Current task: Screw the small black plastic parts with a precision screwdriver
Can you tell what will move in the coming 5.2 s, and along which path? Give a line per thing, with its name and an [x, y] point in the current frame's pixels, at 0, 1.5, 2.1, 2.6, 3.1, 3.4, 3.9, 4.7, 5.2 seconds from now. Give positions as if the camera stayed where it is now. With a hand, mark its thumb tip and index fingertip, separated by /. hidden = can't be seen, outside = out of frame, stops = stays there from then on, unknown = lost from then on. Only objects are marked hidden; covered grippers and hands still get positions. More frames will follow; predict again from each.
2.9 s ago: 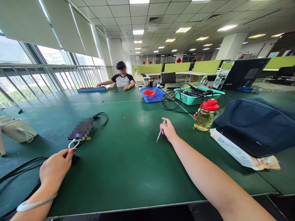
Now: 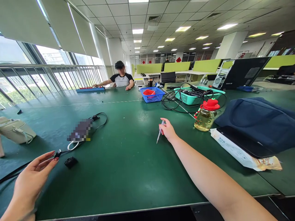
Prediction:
silver precision screwdriver: [160, 132] [165, 126] [158, 129] [156, 129] [154, 134] [150, 145] [156, 130] [153, 136] [155, 134]
black plastic housing block: [71, 163] [146, 131] [144, 131] stops
right hand: [159, 125]/[160, 119] [163, 118]/[166, 121] [155, 120]/[159, 127] [151, 125]/[151, 132] [147, 133]/[148, 138] [143, 146]/[148, 146] [148, 128]/[151, 134] [147, 135]/[147, 138] [148, 132]/[148, 137]

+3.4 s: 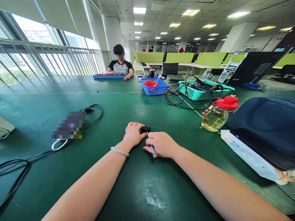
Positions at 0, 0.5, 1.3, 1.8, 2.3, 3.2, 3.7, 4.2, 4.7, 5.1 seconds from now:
silver precision screwdriver: [152, 146] [160, 130] [156, 136] [159, 134] [158, 135] [161, 130] [163, 126] [164, 125] [162, 123] [162, 123]
right hand: [144, 147]/[149, 147] [151, 127]/[154, 133] [149, 134]/[149, 138] [151, 131]/[151, 137] [150, 133]/[150, 138] [154, 126]/[153, 134] [157, 122]/[157, 126] [158, 121]/[163, 125] [161, 117]/[161, 122] [161, 118]/[166, 120]

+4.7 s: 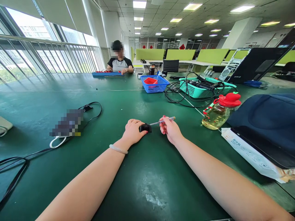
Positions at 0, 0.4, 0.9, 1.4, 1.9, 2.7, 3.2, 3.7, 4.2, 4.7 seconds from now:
right hand: [161, 115]/[162, 120] [161, 116]/[166, 118] [163, 121]/[166, 114] [165, 119]/[168, 116] [164, 119]/[169, 117] [163, 121]/[167, 113] [162, 123]/[164, 115] [159, 122]/[158, 115] [157, 123]/[154, 115] [165, 117]/[167, 110]

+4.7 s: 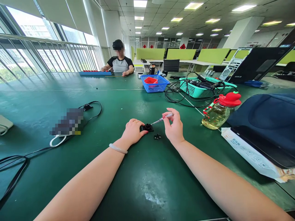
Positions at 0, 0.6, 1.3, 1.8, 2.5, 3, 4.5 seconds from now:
silver precision screwdriver: [162, 119] [162, 119] [154, 126] [155, 124] [157, 121] [169, 124] [163, 127]
black plastic housing block: [147, 128] [148, 128] [146, 128] [144, 127] [147, 124] [147, 127] [143, 137]
left hand: [146, 131]/[145, 126] [147, 132]/[145, 126] [147, 131]/[144, 127] [146, 131]/[144, 128] [147, 127]/[145, 121] [139, 126]/[138, 121] [144, 141]/[145, 137]
right hand: [165, 116]/[166, 109] [163, 118]/[164, 109] [154, 127]/[149, 121] [152, 131]/[143, 130] [159, 120]/[160, 112] [171, 114]/[173, 111] [163, 117]/[163, 113]

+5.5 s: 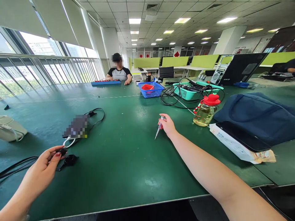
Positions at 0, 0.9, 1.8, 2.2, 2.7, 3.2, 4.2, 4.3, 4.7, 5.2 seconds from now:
black plastic housing block: [71, 160] [73, 159] [74, 157] [75, 156] [74, 159] [138, 132] [145, 130] stops
left hand: [59, 153]/[64, 148] [70, 154]/[68, 155] unknown
right hand: [158, 119]/[159, 115] [158, 119]/[158, 115] [157, 119]/[158, 115] [157, 119]/[158, 115] [157, 119]/[158, 115] [160, 114]/[163, 115] [158, 117]/[161, 130] [158, 118]/[161, 132] [158, 117]/[158, 130] [157, 120]/[156, 131]

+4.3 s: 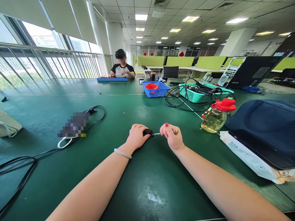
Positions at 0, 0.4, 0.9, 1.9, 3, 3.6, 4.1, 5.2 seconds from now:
silver precision screwdriver: [165, 133] [165, 132] [165, 133] [162, 133] [163, 123] stops
right hand: [166, 123]/[168, 138] [166, 121]/[164, 135] [165, 124]/[162, 136] [159, 127]/[160, 138] [162, 121]/[169, 112] [164, 121]/[172, 111] [165, 121]/[172, 109] [164, 121]/[170, 109]

